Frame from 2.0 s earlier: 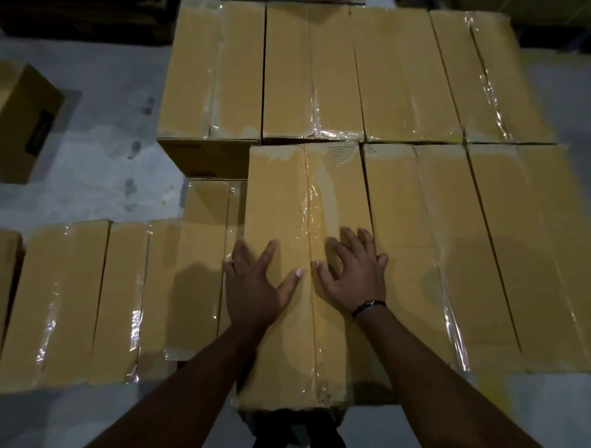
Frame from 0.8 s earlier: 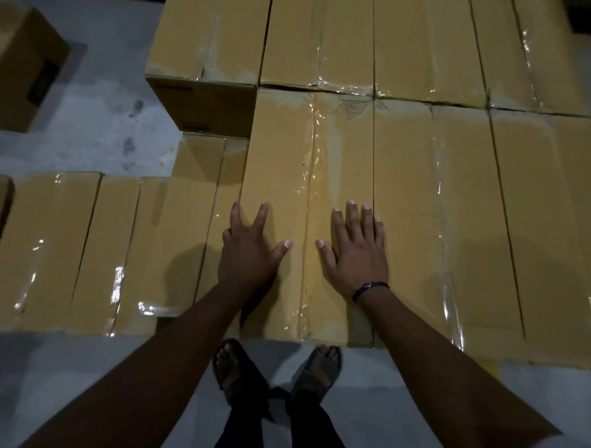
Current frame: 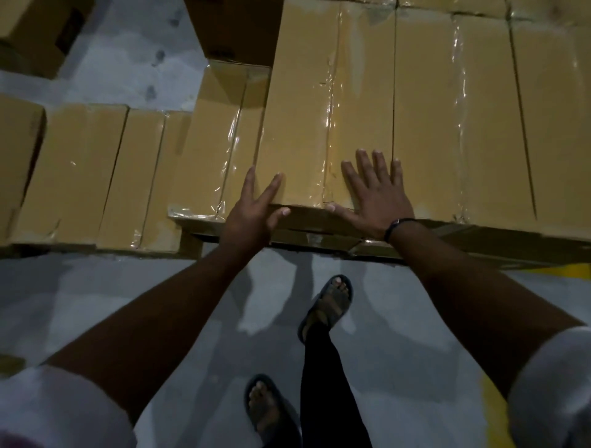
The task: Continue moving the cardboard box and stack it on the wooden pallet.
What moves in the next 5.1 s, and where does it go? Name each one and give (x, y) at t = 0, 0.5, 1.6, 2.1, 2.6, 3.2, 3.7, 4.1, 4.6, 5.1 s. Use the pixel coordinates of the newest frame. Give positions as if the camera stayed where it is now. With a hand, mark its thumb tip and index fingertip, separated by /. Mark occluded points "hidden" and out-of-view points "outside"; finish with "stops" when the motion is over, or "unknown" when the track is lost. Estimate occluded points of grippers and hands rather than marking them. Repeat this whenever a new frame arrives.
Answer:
taped cardboard box with torn patch: (331, 109) (330, 109) (327, 134) (325, 134) (324, 131) (327, 129) (327, 128) (327, 129) (330, 120) (330, 120)
left hand: (286, 214)/(279, 178) (281, 202)/(279, 167) (321, 106)/(301, 66) (322, 58)/(307, 22) (327, 21)/outside (330, 13)/outside (328, 9)/outside (329, 5)/outside (309, 108)/(285, 72) (302, 142)/(276, 110)
right hand: (330, 205)/(348, 159) (328, 208)/(346, 159) (348, 100)/(383, 70) (352, 45)/(387, 23) (353, 10)/outside (354, 10)/outside (356, 10)/outside (361, 10)/outside (356, 94)/(386, 70) (358, 162)/(391, 135)

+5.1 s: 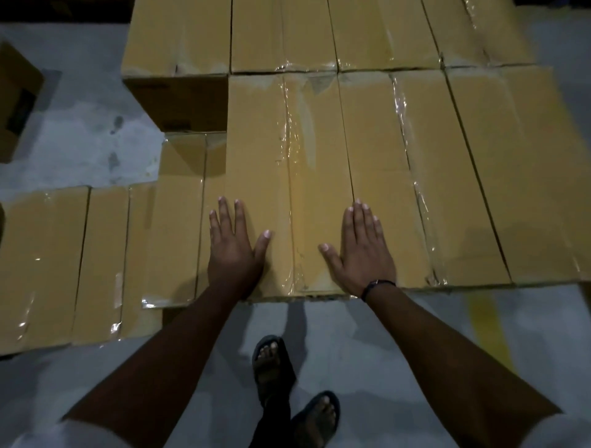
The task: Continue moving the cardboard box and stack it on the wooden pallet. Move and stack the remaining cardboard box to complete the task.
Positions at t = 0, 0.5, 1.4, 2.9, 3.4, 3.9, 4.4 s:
left hand: (267, 232)/(236, 202) (283, 252)/(249, 214) outside/(292, 270) outside outside outside outside
right hand: (326, 242)/(354, 208) (315, 255)/(345, 214) outside/(572, 354) outside outside outside outside

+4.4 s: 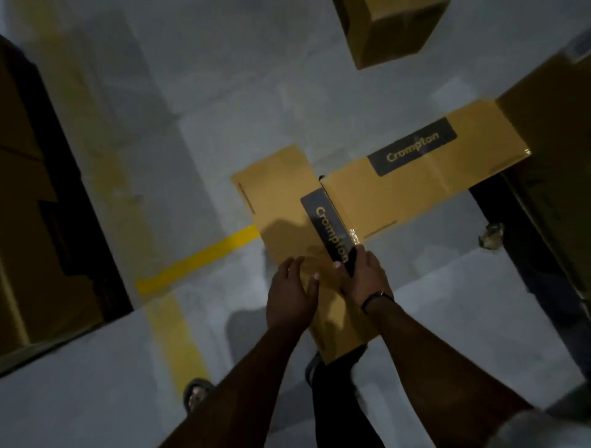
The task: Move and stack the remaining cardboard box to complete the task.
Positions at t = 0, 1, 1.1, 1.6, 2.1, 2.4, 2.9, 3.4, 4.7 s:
taped Crompton cardboard box: (300, 249) (261, 268) (262, 268) (192, 310) outside outside hidden hidden outside
left hand: (316, 273)/(301, 261) (237, 298)/(210, 282) (241, 296)/(210, 280) outside unknown
right hand: (335, 260)/(358, 247) (271, 279)/(290, 252) (263, 282)/(283, 252) (43, 447)/(122, 346) unknown

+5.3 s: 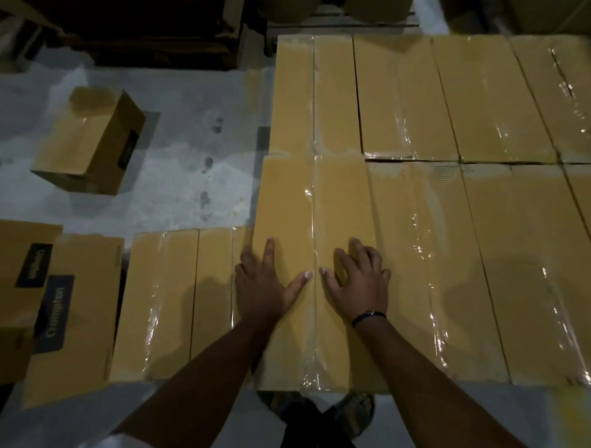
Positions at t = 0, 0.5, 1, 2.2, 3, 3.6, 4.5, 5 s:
taped Crompton cardboard box: (316, 268) (311, 263) (313, 262) (313, 273) (313, 252) (311, 248) (316, 253) (316, 253)
left hand: (309, 271)/(266, 236) (305, 277)/(272, 243) (289, 310)/(263, 280) (260, 267)/(260, 264) (283, 178)/(263, 166) (300, 172)/(283, 157) (460, 372)/(468, 343) (449, 374)/(468, 349)
right hand: (326, 271)/(338, 256) (321, 279)/(334, 250) (325, 297)/(342, 266) (335, 307)/(352, 273) (334, 194)/(358, 166) (335, 176)/(355, 155) (459, 364)/(497, 371) (504, 373)/(510, 384)

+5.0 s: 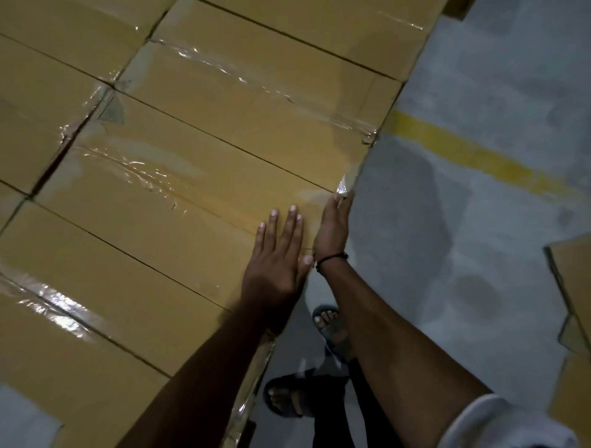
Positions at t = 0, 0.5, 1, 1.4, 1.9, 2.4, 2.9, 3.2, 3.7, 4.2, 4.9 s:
taped Crompton cardboard box: (147, 433) (147, 433) (147, 433) (147, 433) (147, 433) (147, 433) (147, 433) (147, 433) (133, 432) (159, 399) outside
left hand: (308, 255)/(296, 219) (298, 288)/(270, 255) outside outside unknown
right hand: (335, 197)/(352, 193) (288, 213)/(319, 186) outside outside unknown

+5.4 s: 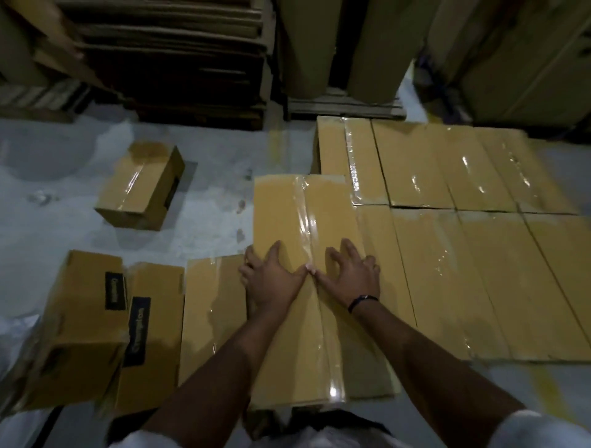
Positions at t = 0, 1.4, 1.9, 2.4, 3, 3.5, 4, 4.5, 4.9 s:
taped Crompton cardboard box: (314, 282) (390, 265) (396, 272) (393, 265) (392, 259) (392, 259) (392, 260) (387, 261) (385, 263)
left hand: (310, 264)/(278, 242) (389, 347)/(365, 304) (369, 380)/(364, 342) (359, 361)/(364, 335) (354, 349)/(359, 328) (356, 353)/(359, 329) (355, 358)/(359, 332) (371, 306)/(353, 286) (362, 253)/(346, 237)
right hand: (311, 268)/(330, 250) (429, 339)/(434, 306) (460, 386)/(443, 353) (465, 371)/(447, 351) (464, 362)/(445, 341) (465, 364)/(449, 349) (459, 367)/(447, 350) (430, 312)/(426, 294) (395, 236)/(391, 222)

